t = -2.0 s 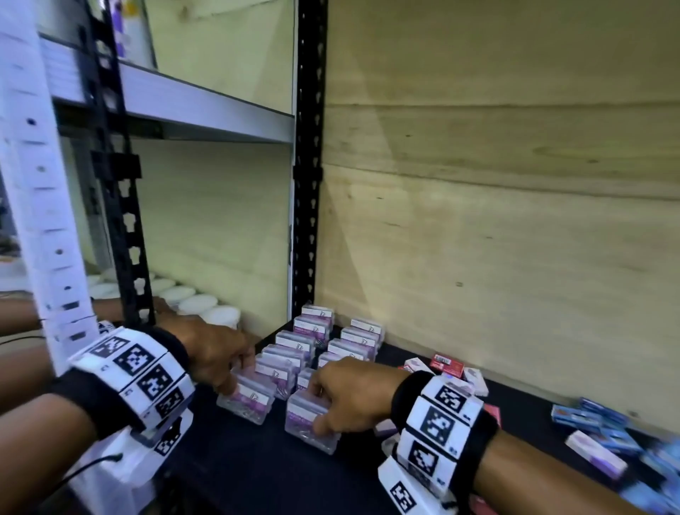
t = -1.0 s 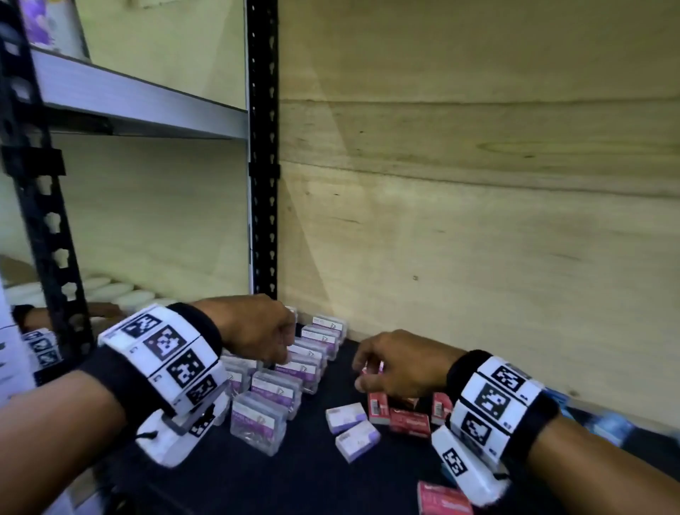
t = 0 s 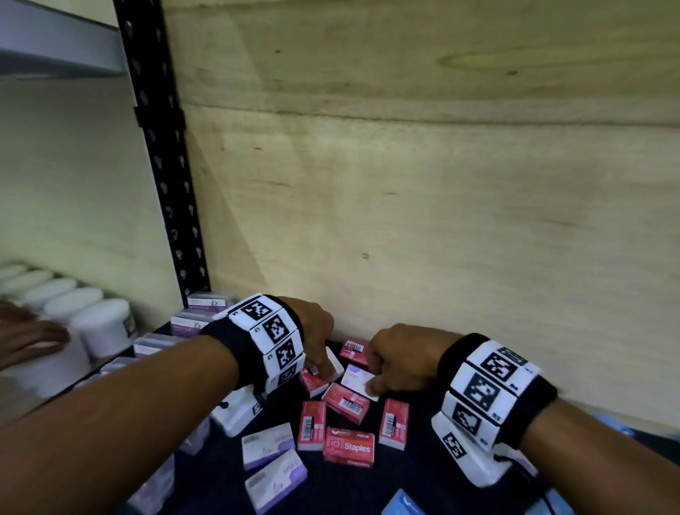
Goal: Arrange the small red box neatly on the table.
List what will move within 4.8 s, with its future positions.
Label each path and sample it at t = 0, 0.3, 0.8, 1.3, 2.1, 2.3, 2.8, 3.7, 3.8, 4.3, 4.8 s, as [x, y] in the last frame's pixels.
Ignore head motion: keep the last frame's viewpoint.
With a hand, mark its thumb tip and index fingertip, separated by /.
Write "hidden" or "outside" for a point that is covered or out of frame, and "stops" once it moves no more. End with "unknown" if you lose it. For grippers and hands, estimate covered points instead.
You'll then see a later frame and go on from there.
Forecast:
small white and purple box: [333, 364] [331, 358] [454, 403] outside outside stops
small white and purple box: [359, 382] [371, 384] [547, 412] outside outside outside stops
small white and purple box: [390, 368] [390, 368] [390, 368] [390, 368] [390, 368] [390, 368] [390, 368] [390, 371] [390, 370] [418, 381] [641, 470]
small white and purple box: [513, 450] [513, 450] [513, 450] [513, 450] [513, 450] [513, 450] [513, 450] [504, 444] [505, 444] [509, 451] outside
left hand: [336, 375]/[305, 354] [332, 372]/[307, 347] [454, 416]/[423, 384] outside/[644, 460] outside/[657, 482] [658, 492]/[575, 426] [418, 414]/[419, 394] [373, 369]/[406, 365] [376, 369]/[408, 368] [414, 395]/[433, 375] [662, 497]/[654, 465]
right hand: [365, 390]/[381, 381] [371, 386]/[384, 381] [545, 410]/[553, 395] outside outside outside [596, 453]/[597, 444] [518, 475]/[550, 443] [519, 475]/[551, 443] [531, 480]/[541, 452] outside

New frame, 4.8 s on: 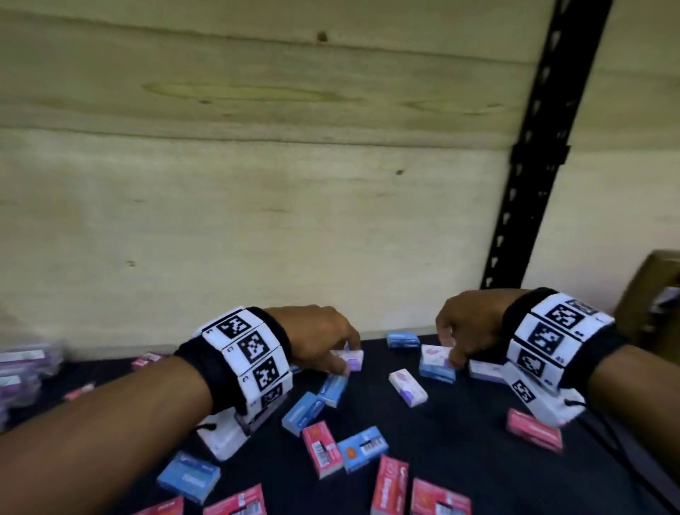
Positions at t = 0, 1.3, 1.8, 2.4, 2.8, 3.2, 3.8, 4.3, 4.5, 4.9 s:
small white and purple box: [348, 360] [450, 417] stops
small white and purple box: [437, 356] hidden hidden hidden hidden hidden hidden hidden [487, 367] [487, 367]
small white and purple box: [17, 490] [17, 490] [17, 490] [17, 490] [8, 494] outside [159, 408] [395, 359] [427, 376] [445, 390]
small white and purple box: [35, 514] [35, 514] [35, 514] [35, 514] [35, 512] outside [264, 382] [473, 363] [486, 385] [488, 397]
left hand: [351, 370]/[355, 354] [290, 386]/[284, 360] [66, 425]/[59, 405] outside outside outside [142, 422]/[124, 408] [392, 369]/[372, 352] [422, 386]/[401, 369] [437, 393]/[415, 383]
right hand: [448, 367]/[448, 349] [393, 371]/[407, 359] [233, 399]/[243, 379] [107, 466]/[98, 441] [58, 503]/[52, 471] outside/[57, 474] [279, 394]/[284, 366] [488, 376]/[497, 357] [504, 398]/[511, 375] [501, 414]/[515, 390]

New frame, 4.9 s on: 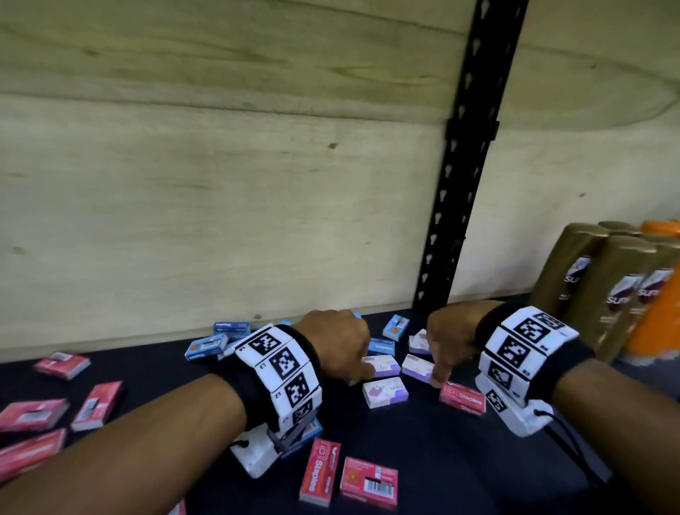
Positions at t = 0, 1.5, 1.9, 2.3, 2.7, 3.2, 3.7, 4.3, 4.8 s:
small red staples box: [97, 406] [95, 413] [92, 407] [112, 401] [115, 386] [115, 386] [123, 372] [123, 376] [110, 389]
left hand: [372, 370]/[352, 361] outside/[3, 383] outside/[4, 400] outside outside outside outside outside/[12, 381] outside
right hand: [431, 384]/[446, 360] [69, 407]/[89, 376] [85, 428]/[73, 402] [115, 411]/[113, 389] [104, 382]/[118, 385] [111, 383]/[114, 378] [114, 380]/[107, 376] [103, 385]/[101, 372] [63, 389]/[81, 376]

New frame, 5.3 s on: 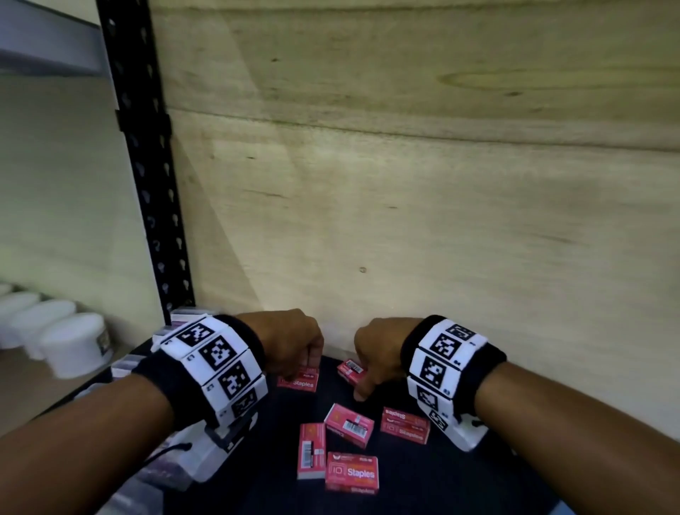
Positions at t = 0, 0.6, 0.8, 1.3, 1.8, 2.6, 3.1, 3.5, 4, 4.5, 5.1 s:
small red staples box: [299, 378] [331, 372] [347, 374] [351, 373] [355, 374] [359, 376] stops
small red staples box: [405, 425] [405, 425] [405, 425] [405, 425] [405, 425] [405, 425] [405, 424] [405, 425] [402, 411] stops
small red staples box: [352, 372] [389, 377] [400, 378] [409, 378] [402, 381] [396, 386] [402, 389] stops
small red staples box: [348, 425] [348, 425] [348, 425] [348, 425] [348, 425] [348, 425] [348, 425] [352, 426] [351, 402] stops
left hand: [293, 360]/[314, 363] [325, 362]/[343, 355] [339, 365]/[355, 358] [344, 369]/[350, 359] [350, 373]/[361, 363] [352, 380]/[358, 366] [335, 379]/[336, 343] [333, 439]/[348, 406] [346, 394]/[350, 389] [347, 405]/[345, 389] [347, 403]/[345, 387]
right hand: [357, 396]/[388, 371] [414, 376]/[425, 379] [425, 377]/[435, 384] [415, 381]/[420, 364] [400, 388]/[399, 373] [402, 395]/[408, 384] [400, 406]/[417, 395] [422, 433]/[428, 422] [416, 417]/[421, 395] [411, 425]/[423, 410] [412, 425]/[421, 410]

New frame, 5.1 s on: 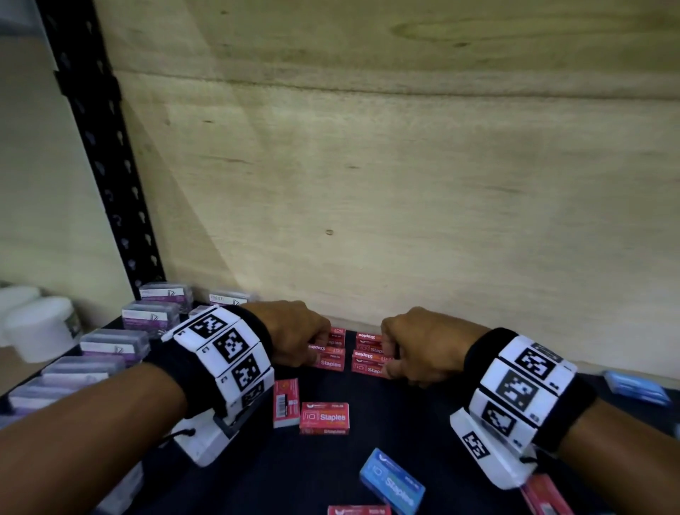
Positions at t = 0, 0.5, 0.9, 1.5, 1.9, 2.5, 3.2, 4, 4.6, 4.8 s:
small red staples box: [286, 402] [286, 402] [286, 402] [283, 399] [307, 398] [312, 397] [311, 391] [317, 386] [316, 395] [316, 395]
small red staples box: [324, 417] [324, 417] [324, 417] [358, 411] [372, 406] [377, 398] [378, 398] [370, 392] stops
left hand: [321, 359]/[319, 346] [309, 363]/[307, 334] [274, 433]/[284, 377] [283, 442]/[309, 378] [292, 413]/[311, 386] [306, 406]/[338, 378] [303, 393]/[312, 368] [304, 397]/[298, 346] outside/[349, 496] outside/[354, 505]
right hand: [381, 373]/[389, 360] [373, 385]/[385, 344] [372, 410]/[402, 393] [371, 439]/[396, 414] [385, 418]/[393, 394] [389, 408]/[398, 392] [392, 407]/[397, 395] [379, 406]/[389, 365] outside/[450, 503] outside

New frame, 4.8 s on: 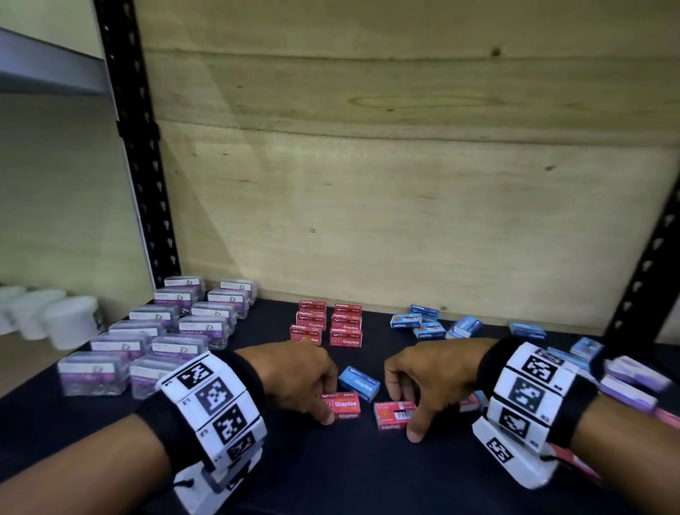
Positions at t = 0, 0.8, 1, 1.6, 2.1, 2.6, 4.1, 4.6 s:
small red staples box: [341, 405] [302, 363] [303, 356] [297, 347] stops
small red staples box: [395, 414] [377, 366] [363, 350] [346, 349] [353, 352] stops
small red staples box: [469, 404] [469, 404] [469, 404] [469, 404] [469, 404] [469, 404] [307, 405] [287, 398]
small red staples box: hidden [527, 437] [527, 437] [527, 437] [527, 437] [527, 437] [374, 422] [356, 422]
small blue staples box: [359, 383] [359, 383] [359, 383] [359, 383] [359, 383] [359, 383] [359, 383] [347, 377]
left hand: [337, 420]/[335, 395] [294, 365]/[299, 353] [296, 358]/[300, 346] [291, 347]/[294, 326] [352, 386]/[362, 363] [440, 397]/[429, 365] [307, 427]/[307, 388] [288, 424]/[291, 383]
right hand: [408, 441]/[394, 400] [378, 357]/[375, 358] [366, 343]/[364, 341] [352, 352]/[351, 345] [422, 339]/[424, 330] [507, 391]/[508, 377] [378, 446]/[368, 404] [344, 379]/[374, 375]

